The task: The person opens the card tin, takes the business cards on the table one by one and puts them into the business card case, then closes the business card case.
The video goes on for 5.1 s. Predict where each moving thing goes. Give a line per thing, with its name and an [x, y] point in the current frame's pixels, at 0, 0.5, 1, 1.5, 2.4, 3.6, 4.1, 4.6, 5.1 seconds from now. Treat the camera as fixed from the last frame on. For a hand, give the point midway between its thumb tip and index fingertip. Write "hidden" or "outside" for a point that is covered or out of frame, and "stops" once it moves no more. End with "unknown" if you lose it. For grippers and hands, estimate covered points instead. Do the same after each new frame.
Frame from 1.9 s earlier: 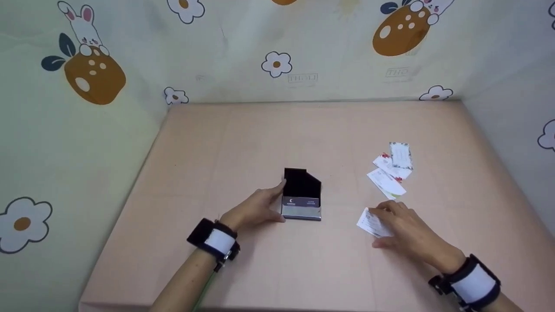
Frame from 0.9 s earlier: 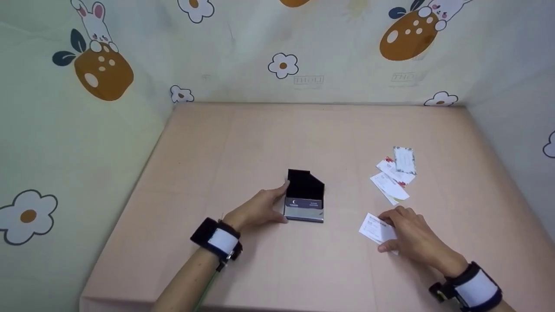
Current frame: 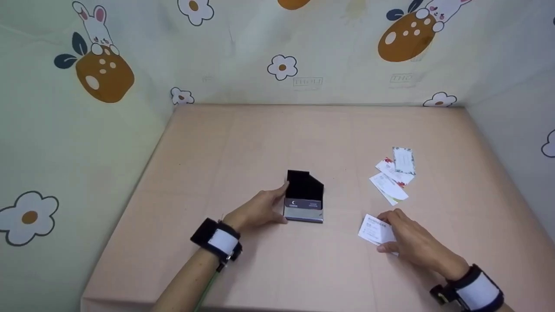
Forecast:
plain white business card: [379, 231] [379, 232] [377, 231] [375, 228] [367, 220] [347, 210] [342, 208] [335, 204] [328, 202]
right hand: [374, 238] [372, 236] [373, 235] [371, 232] [364, 225] [343, 215] [338, 213] [331, 211] [324, 207]

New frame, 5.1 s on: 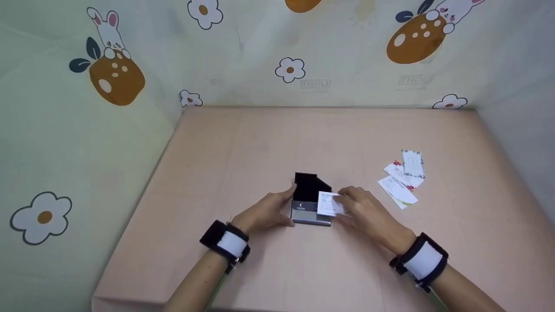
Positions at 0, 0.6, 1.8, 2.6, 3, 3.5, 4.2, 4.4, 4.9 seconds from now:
plain white business card: [336, 205] [324, 203] [312, 199] [310, 198] [310, 200] [309, 205] stops
right hand: [332, 210] [321, 210] [307, 205] [307, 203] [305, 209] [304, 219] [306, 221] [309, 218] [320, 212]

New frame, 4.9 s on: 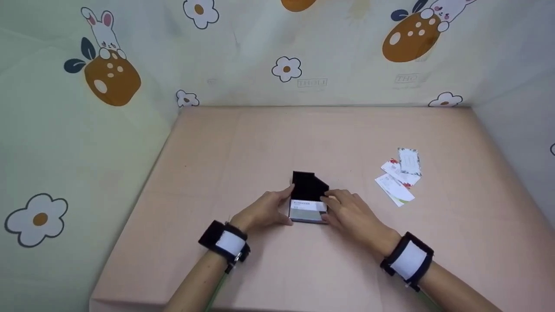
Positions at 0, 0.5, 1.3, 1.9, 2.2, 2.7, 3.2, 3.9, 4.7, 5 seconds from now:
right hand: [318, 211] [336, 205] [360, 193] [375, 183] [382, 178] [391, 175] [398, 170] [405, 167] [416, 169] [416, 172]

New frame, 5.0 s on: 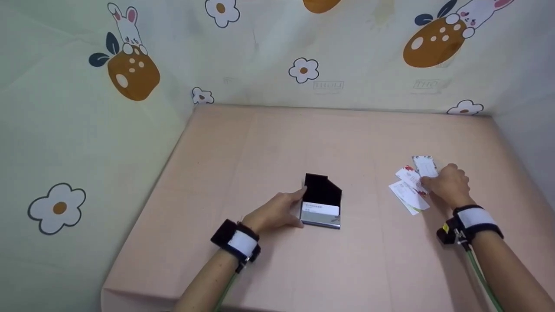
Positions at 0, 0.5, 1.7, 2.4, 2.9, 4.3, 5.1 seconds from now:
business card with green leafy border: [426, 169] [424, 168] [414, 171] [401, 179] [388, 187] [346, 198] [329, 199]
right hand: [432, 181] [433, 177] [420, 181] [408, 188] [395, 193] [354, 201] [334, 199]

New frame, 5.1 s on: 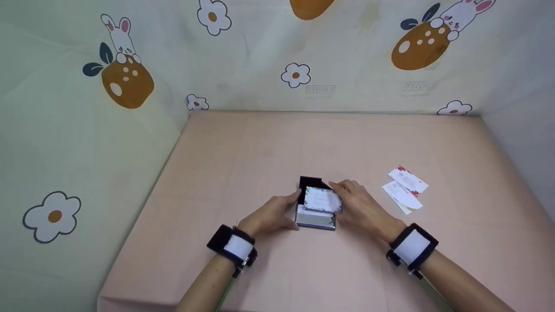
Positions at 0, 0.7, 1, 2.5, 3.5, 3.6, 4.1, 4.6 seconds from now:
business card with green leafy border: [323, 200] [317, 201] [316, 202] [310, 210] [314, 211] stops
right hand: [328, 201] [323, 202] [323, 204] [311, 224] [324, 218] [329, 217] [355, 206] [380, 194]

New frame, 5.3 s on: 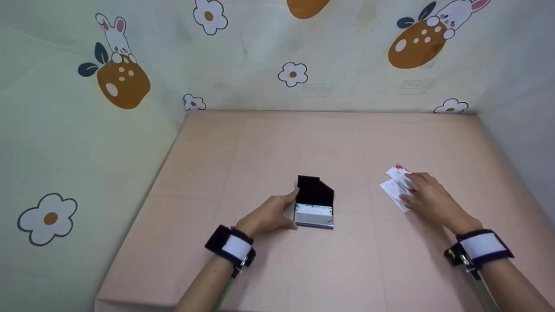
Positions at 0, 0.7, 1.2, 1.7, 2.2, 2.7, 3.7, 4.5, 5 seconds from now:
business card with red flowers: [401, 177] [406, 178] [407, 178] [407, 178] [407, 179] [399, 177] [367, 191] [338, 200] [323, 202]
right hand: [401, 190] [412, 185] [412, 185] [413, 186] [413, 186] [408, 184] [376, 197] [346, 204] [331, 206]

